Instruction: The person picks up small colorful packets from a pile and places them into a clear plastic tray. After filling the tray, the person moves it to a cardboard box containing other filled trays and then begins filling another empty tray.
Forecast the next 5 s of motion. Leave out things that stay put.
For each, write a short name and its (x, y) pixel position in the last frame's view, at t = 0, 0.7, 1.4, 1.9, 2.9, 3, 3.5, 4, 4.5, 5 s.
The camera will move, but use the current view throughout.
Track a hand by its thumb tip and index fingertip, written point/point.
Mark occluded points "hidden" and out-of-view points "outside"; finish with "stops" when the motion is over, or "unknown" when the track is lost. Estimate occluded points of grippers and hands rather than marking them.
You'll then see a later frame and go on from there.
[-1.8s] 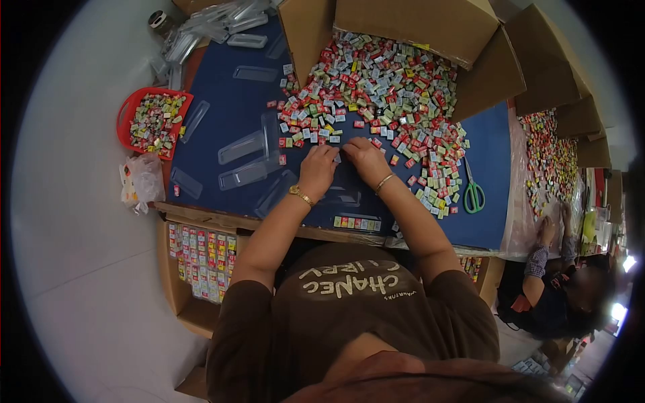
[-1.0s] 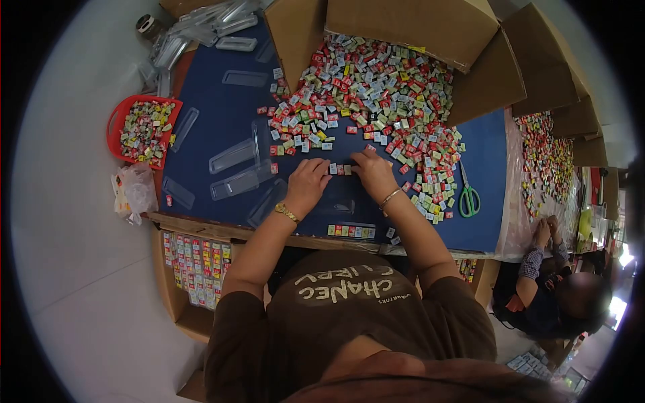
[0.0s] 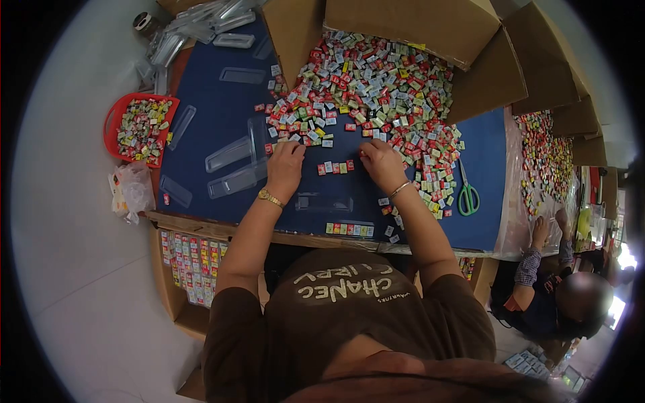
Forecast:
clear plastic tray: (324, 203) (324, 203) (324, 203) (322, 192) (348, 228) stops
clear plastic tray: (265, 201) (265, 201) (265, 201) (265, 201) (268, 197) (285, 196) (322, 204) stops
row of small colorful packets: (336, 167) (335, 171) (323, 202) (322, 193) (348, 229) stops
left hand: (299, 157)/(302, 149) (324, 180)/(328, 162) (306, 209)/(309, 199) (313, 204)/(311, 190) (277, 209)/(276, 196) (291, 209)/(292, 198) (305, 149)/(306, 138) (313, 178)/(308, 161) (307, 165)/(306, 154) (303, 185)/(298, 174)
right hand: (365, 158)/(364, 153) (351, 177)/(343, 160) (342, 207)/(341, 200) (340, 202)/(340, 190) (382, 178)/(383, 166) (374, 167)/(374, 156) (328, 147)/(327, 139) (332, 158)/(327, 150) (347, 168)/(342, 158) (335, 171)/(329, 154)

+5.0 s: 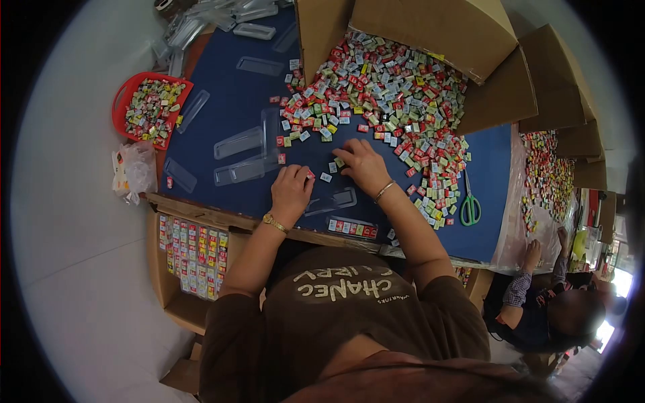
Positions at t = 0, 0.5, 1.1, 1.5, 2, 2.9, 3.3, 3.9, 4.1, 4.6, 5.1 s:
clear plastic tray: (329, 201) (329, 201) (329, 201) (329, 201) (329, 201) (329, 201) (330, 208) (325, 209) (327, 207) (325, 204) (351, 227)
row of small colorful packets: (331, 170) (331, 167) (325, 163) (322, 171) (331, 171) (332, 193) (331, 207) (326, 208) (327, 205) (325, 205) (351, 227)
left hand: (311, 181)/(308, 169) (327, 182)/(320, 157) (320, 173)/(324, 159) (315, 180)/(314, 164) (324, 183)/(322, 162) (322, 203)/(324, 188) (312, 217)/(317, 202) (314, 220)/(315, 199) (315, 219)/(315, 198) (308, 219)/(307, 197) (334, 235)/(338, 218)
right hand: (344, 169)/(340, 152) (364, 169)/(359, 150) (333, 169)/(328, 157) (336, 172)/(331, 161) (357, 153)/(355, 140) (348, 199)/(342, 185) (351, 207)/(350, 195) (344, 207)/(347, 203) (345, 206)/(348, 196) (348, 211)/(343, 193) (374, 240)/(371, 225)

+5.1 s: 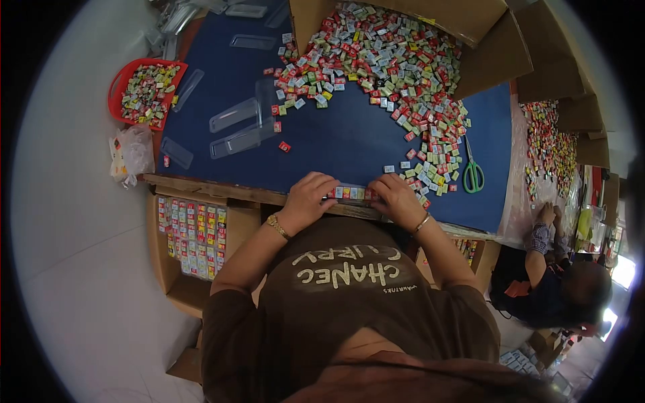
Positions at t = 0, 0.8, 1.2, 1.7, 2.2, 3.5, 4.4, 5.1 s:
clear plastic tray: (238, 142) (295, 147) (324, 175) stops
left hand: (333, 200)/(336, 182) (285, 162)/(283, 156) (287, 152)/(284, 142) (285, 131)/(285, 121) (310, 147)/(306, 135) (291, 156)/(289, 141) (302, 157)/(300, 138) (295, 152)/(296, 136)
right hand: (375, 206)/(371, 188) (322, 101)/(321, 91) (327, 115)/(320, 107) (324, 110)/(322, 104) (330, 138)/(324, 127) (339, 133)/(336, 123) (328, 143)/(319, 131) (320, 153)/(312, 138)

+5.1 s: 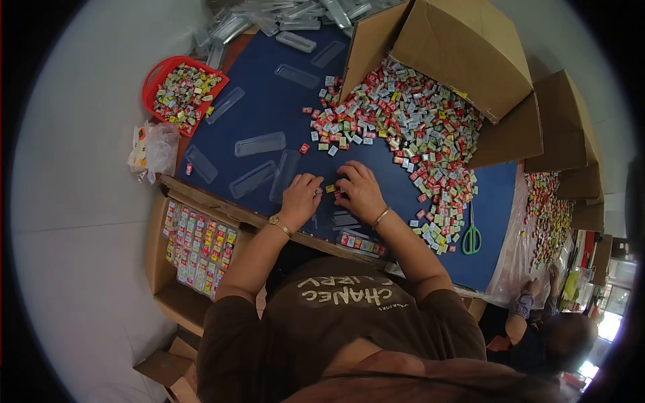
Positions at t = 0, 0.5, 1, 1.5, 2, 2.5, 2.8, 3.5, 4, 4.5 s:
clear plastic tray: (340, 221) (340, 221) (340, 221) (340, 221) (340, 221) (340, 204) (338, 209) (357, 231) (364, 244) (364, 244)
clear plastic tray: (284, 176) (284, 176) (284, 176) (284, 176) (284, 176) (284, 176) (284, 176) (284, 176) (288, 173) (346, 200)
row of small colorful packets: (333, 188) (334, 192) (340, 190) (345, 188) (341, 218) (340, 204) (338, 209) (357, 231) (364, 246) (364, 246)
left hand: (319, 194)/(322, 179) (322, 204)/(326, 190) (331, 202)/(333, 186) (334, 200)/(334, 183) (334, 227)/(338, 213) (321, 211)/(325, 199) (321, 211)/(321, 207) (339, 237)/(345, 222) (295, 184)/(291, 174) (342, 207)/(344, 201)
right hand: (341, 200)/(338, 186) (341, 199)/(338, 186) (366, 149)/(364, 140) (361, 190)/(359, 174) (355, 221)/(349, 210) (364, 207)/(364, 203) (361, 218)/(360, 213) (378, 244)/(378, 233) (379, 205)/(384, 199) (348, 171)/(340, 157)

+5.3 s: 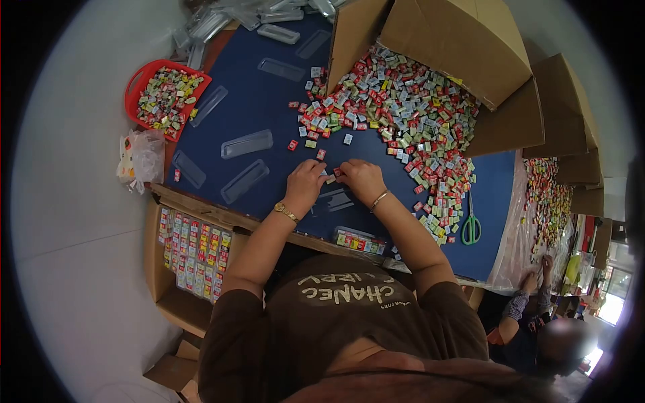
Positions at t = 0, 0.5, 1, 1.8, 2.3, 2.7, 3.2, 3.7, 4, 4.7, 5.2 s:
row of small colorful packets: (332, 176) (336, 179) (332, 186) (337, 181) (338, 181) (338, 181) (336, 180) (333, 181) (336, 181) (335, 205) (332, 204)
left hand: (326, 179)/(324, 166) (331, 189)/(334, 175) (326, 192)/(328, 182) (324, 177)/(325, 168) (312, 183)/(315, 173) (318, 188)/(320, 178) (304, 161)/(308, 151) (315, 189)/(320, 170) (320, 193)/(324, 173) (322, 213)/(326, 201) (316, 215)/(316, 199)
right hand: (339, 180)/(344, 172) (349, 177)/(344, 163) (344, 190)/(340, 182) (351, 183)/(344, 173) (358, 171)/(352, 159) (362, 182)/(357, 170) (367, 175)/(364, 162) (362, 143)/(363, 139) (355, 186)/(354, 171) (352, 209)/(349, 198) (353, 211)/(353, 198)

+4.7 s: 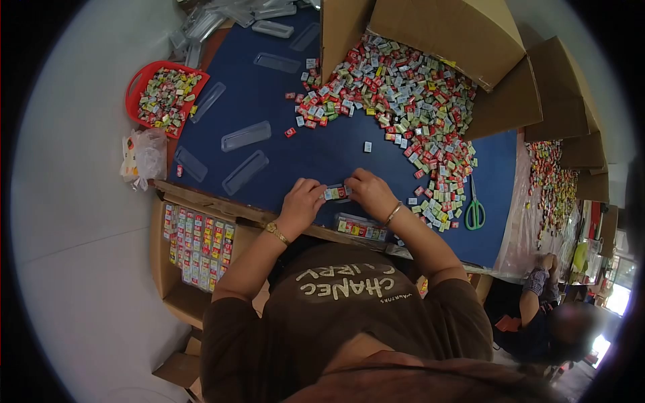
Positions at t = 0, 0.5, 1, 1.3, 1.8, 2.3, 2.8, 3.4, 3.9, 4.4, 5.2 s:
clear plastic tray: (335, 193) (331, 191) (333, 188) (357, 227) stops
clear plastic tray: (245, 172) (245, 172) (245, 172) (245, 172) (245, 172) (248, 173) (325, 188) stops
row of small colorful packets: (335, 192) (331, 191) (333, 187) (357, 228) (356, 228) (361, 228) stops
row of small colorful packets: hidden hidden hidden hidden hidden hidden hidden (322, 149) (329, 154) (308, 153) (326, 155)
left hand: (322, 200)/(325, 187) (316, 202)/(315, 186) (317, 198)/(317, 179) (337, 236)/(342, 215) (338, 237)/(345, 217) (253, 180)/(251, 169) (306, 147)/(305, 135) (317, 162)/(315, 149) (325, 165)/(325, 152) (309, 159)/(306, 148) (323, 163)/(321, 150)
right hand: (351, 195)/(348, 185) (352, 197)/(352, 184) (357, 197)/(352, 184) (380, 240)/(377, 228) (369, 235)/(373, 226) (376, 171)/(378, 165) (337, 120)/(332, 108) (346, 158)/(344, 150) (337, 153)/(338, 145) (326, 150)/(322, 143) (339, 146)/(339, 133)

